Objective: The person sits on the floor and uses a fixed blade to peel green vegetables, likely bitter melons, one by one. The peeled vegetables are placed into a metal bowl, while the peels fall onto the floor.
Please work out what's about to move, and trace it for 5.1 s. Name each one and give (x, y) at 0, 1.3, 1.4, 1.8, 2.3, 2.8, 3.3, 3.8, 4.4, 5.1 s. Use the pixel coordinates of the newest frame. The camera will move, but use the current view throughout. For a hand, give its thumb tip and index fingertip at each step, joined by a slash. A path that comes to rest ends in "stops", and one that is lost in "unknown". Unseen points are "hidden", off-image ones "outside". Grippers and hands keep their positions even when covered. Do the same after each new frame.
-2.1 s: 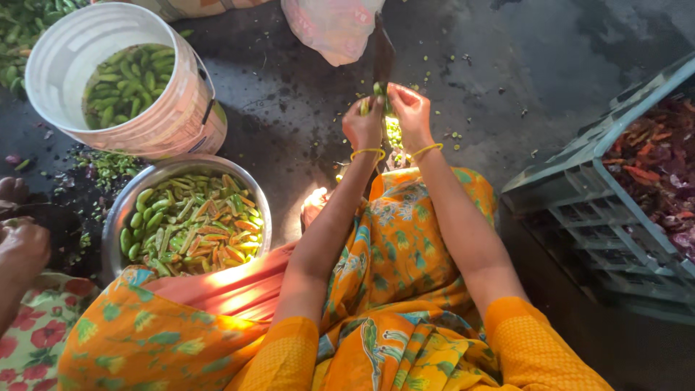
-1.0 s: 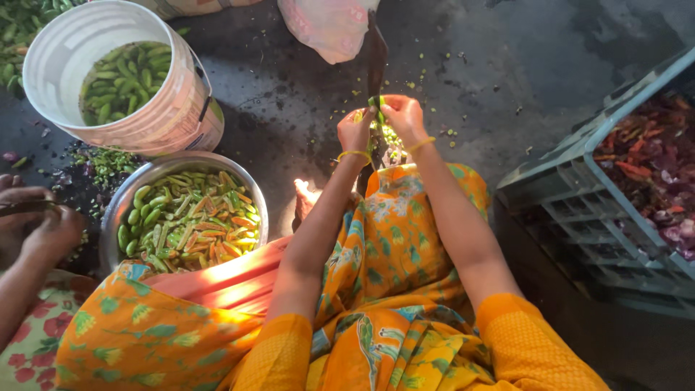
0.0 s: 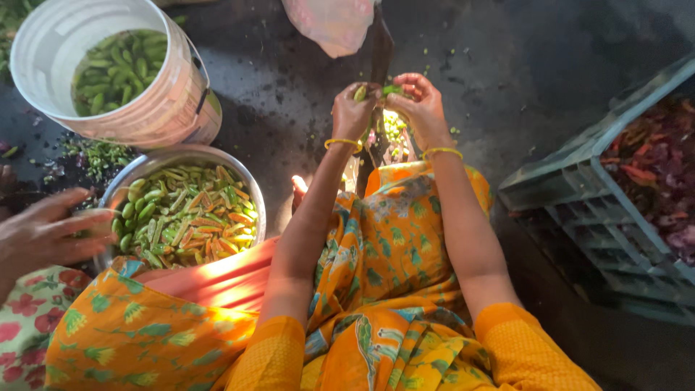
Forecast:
small green gourd: (391, 91) (386, 113) (393, 111) (377, 92) (364, 89) (358, 119) hidden hidden hidden hidden
small green gourd: (359, 93) (362, 113) (363, 103) (361, 97) (345, 85) (336, 109) (353, 109) (371, 109) (378, 98) (376, 91)
left hand: (380, 92)/(380, 88) (379, 103)/(377, 103) (382, 99)/(381, 97) (380, 92)/(377, 87) (366, 83)/(363, 74) (333, 76)/(343, 88) (327, 93)/(342, 92) (377, 111)/(365, 102) (383, 99)/(371, 97) (380, 94)/(374, 85)
right hand: (390, 96)/(396, 81) (392, 103)/(388, 101) (398, 100)/(389, 103) (392, 101)/(391, 95) (408, 93)/(406, 87) (354, 95)/(349, 104) (317, 82)/(301, 88) (372, 103)/(375, 95) (385, 94)/(383, 85) (385, 88)/(385, 81)

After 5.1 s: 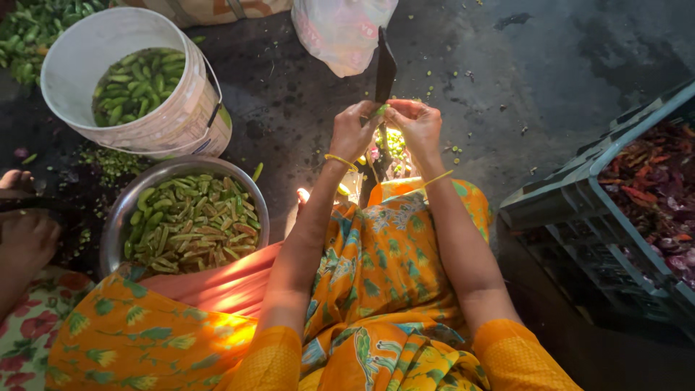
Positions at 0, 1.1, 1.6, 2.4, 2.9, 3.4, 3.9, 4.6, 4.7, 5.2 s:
left hand: (384, 114)/(378, 105) (379, 122)/(378, 117) (391, 124)/(387, 121) (393, 120)/(388, 112) (396, 116)/(391, 119) (393, 113)/(391, 120) (393, 110)/(389, 118) (394, 109)/(391, 118) (393, 110)/(390, 118) (381, 107)/(383, 116)
right hand: (389, 108)/(390, 101) (393, 118)/(396, 116) (395, 116)/(396, 114) (399, 112)/(398, 108) (398, 114)/(398, 109) (399, 114)/(399, 112) (397, 125)/(393, 111) (399, 124)/(396, 112) stops

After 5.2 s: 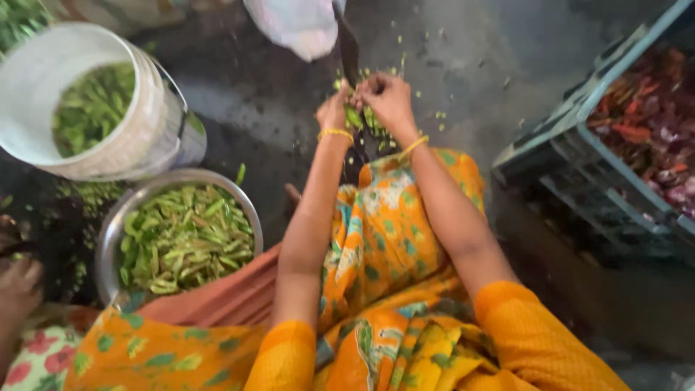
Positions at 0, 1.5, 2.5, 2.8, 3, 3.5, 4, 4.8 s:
left hand: (344, 81)/(349, 90) (341, 87)/(336, 83) (353, 83)/(349, 71) (347, 82)/(347, 71) (347, 82)/(348, 74) (350, 96)/(344, 96) (353, 92)/(350, 89) (350, 87)/(351, 86)
right hand: (363, 91)/(362, 88) (359, 86)/(368, 77) (364, 78)/(362, 69) (363, 78)/(361, 71) (363, 79)/(361, 72) (364, 89)/(362, 79) (357, 87)/(356, 82) (357, 87)/(355, 79)

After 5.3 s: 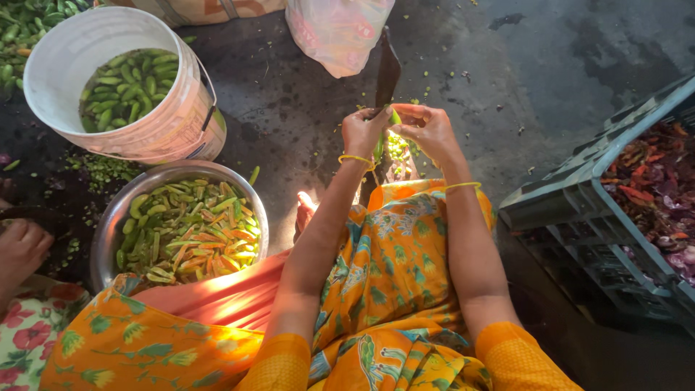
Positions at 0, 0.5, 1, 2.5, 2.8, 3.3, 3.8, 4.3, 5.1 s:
left hand: (389, 108)/(386, 113) (384, 108)/(385, 113) (387, 110)/(386, 120) (384, 120)/(386, 120) (387, 119)/(390, 123) (385, 113)/(385, 109) (383, 107)/(381, 112) (376, 112)/(377, 115) (379, 114)/(381, 117)
right hand: (394, 128)/(394, 107) (393, 122)/(398, 109) (395, 126)/(396, 113) (389, 120)/(392, 111) (399, 111)/(398, 111) (397, 114)/(392, 111) (394, 124)/(393, 110) stops

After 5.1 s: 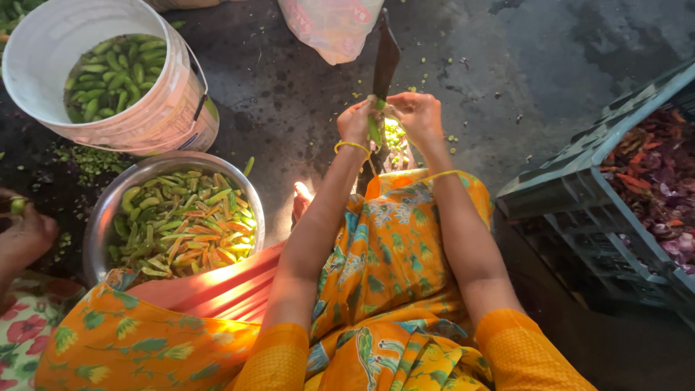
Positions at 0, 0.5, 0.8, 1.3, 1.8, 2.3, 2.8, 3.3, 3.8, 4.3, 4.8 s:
small green gourd: (379, 105) (371, 93) (386, 96) (388, 97) (390, 93) hidden hidden hidden hidden hidden hidden
small green gourd: hidden hidden hidden hidden hidden (393, 91) (393, 86) (389, 87) (384, 94) (378, 103) (383, 91)
left hand: (373, 96)/(375, 99) (365, 92)/(372, 88) (376, 94)/(380, 91) (380, 96)/(384, 91) (387, 95)/(388, 89) (390, 99)/(385, 88) (389, 94)/(384, 85) (389, 94)/(386, 89) (385, 99)/(381, 102) (379, 108)/(377, 113) (380, 100)/(378, 96)
right hand: (386, 108)/(389, 99) (407, 92)/(415, 84) (383, 102)/(391, 84) (394, 92)/(392, 86) (399, 87)/(396, 82) (398, 96)/(401, 84) (396, 93)/(397, 79) (393, 91)/(394, 80) (393, 93)/(389, 88) (385, 103)/(386, 103) (388, 96)/(386, 89)

